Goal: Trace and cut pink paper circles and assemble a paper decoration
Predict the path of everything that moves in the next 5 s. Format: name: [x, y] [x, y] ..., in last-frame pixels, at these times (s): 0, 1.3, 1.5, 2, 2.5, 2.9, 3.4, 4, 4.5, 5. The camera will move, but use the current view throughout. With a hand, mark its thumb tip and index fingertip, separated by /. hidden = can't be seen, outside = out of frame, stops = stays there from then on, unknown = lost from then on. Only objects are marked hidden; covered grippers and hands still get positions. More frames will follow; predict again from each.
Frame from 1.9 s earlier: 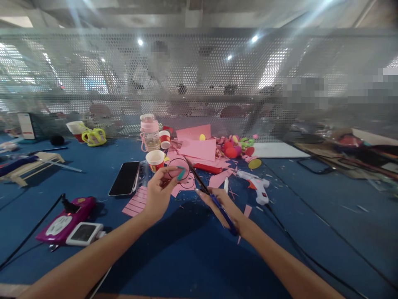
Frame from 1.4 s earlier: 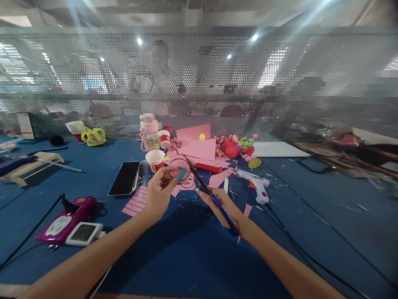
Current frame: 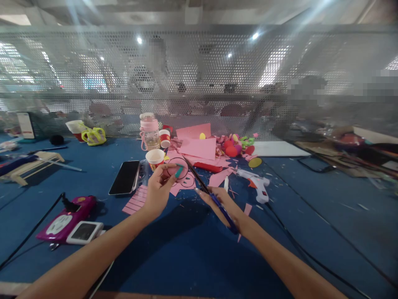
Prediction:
left hand: [178, 174]/[177, 167] [178, 172]/[177, 165] [177, 172]/[176, 164] [175, 168]/[168, 156] [178, 170]/[173, 166] [180, 170]/[175, 166] [180, 171]/[176, 166] [177, 169]/[172, 162] stops

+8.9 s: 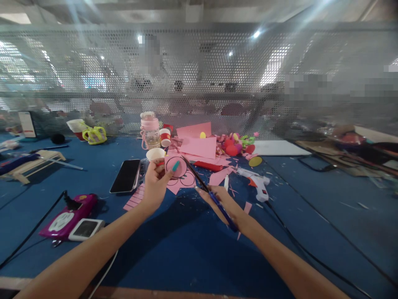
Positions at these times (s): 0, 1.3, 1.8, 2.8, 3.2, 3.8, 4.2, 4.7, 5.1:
left hand: [176, 167]/[167, 160] [174, 166]/[169, 159] [177, 169]/[174, 161] [179, 169]/[169, 158] [176, 169]/[168, 158] [176, 167]/[168, 159] [175, 167]/[167, 159] [177, 167]/[173, 166] [177, 167]/[175, 166]

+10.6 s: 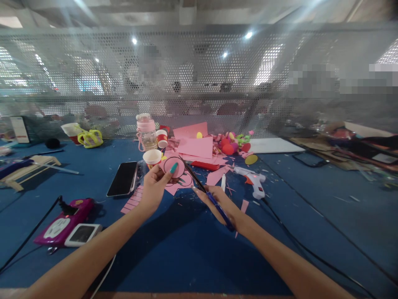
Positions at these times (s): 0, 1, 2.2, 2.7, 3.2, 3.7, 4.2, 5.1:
left hand: [175, 169]/[173, 165] [173, 168]/[172, 162] [174, 170]/[171, 169] [173, 169]/[170, 166] [174, 168]/[171, 164] [173, 169]/[169, 165] [171, 168]/[166, 163] [170, 166]/[165, 163]

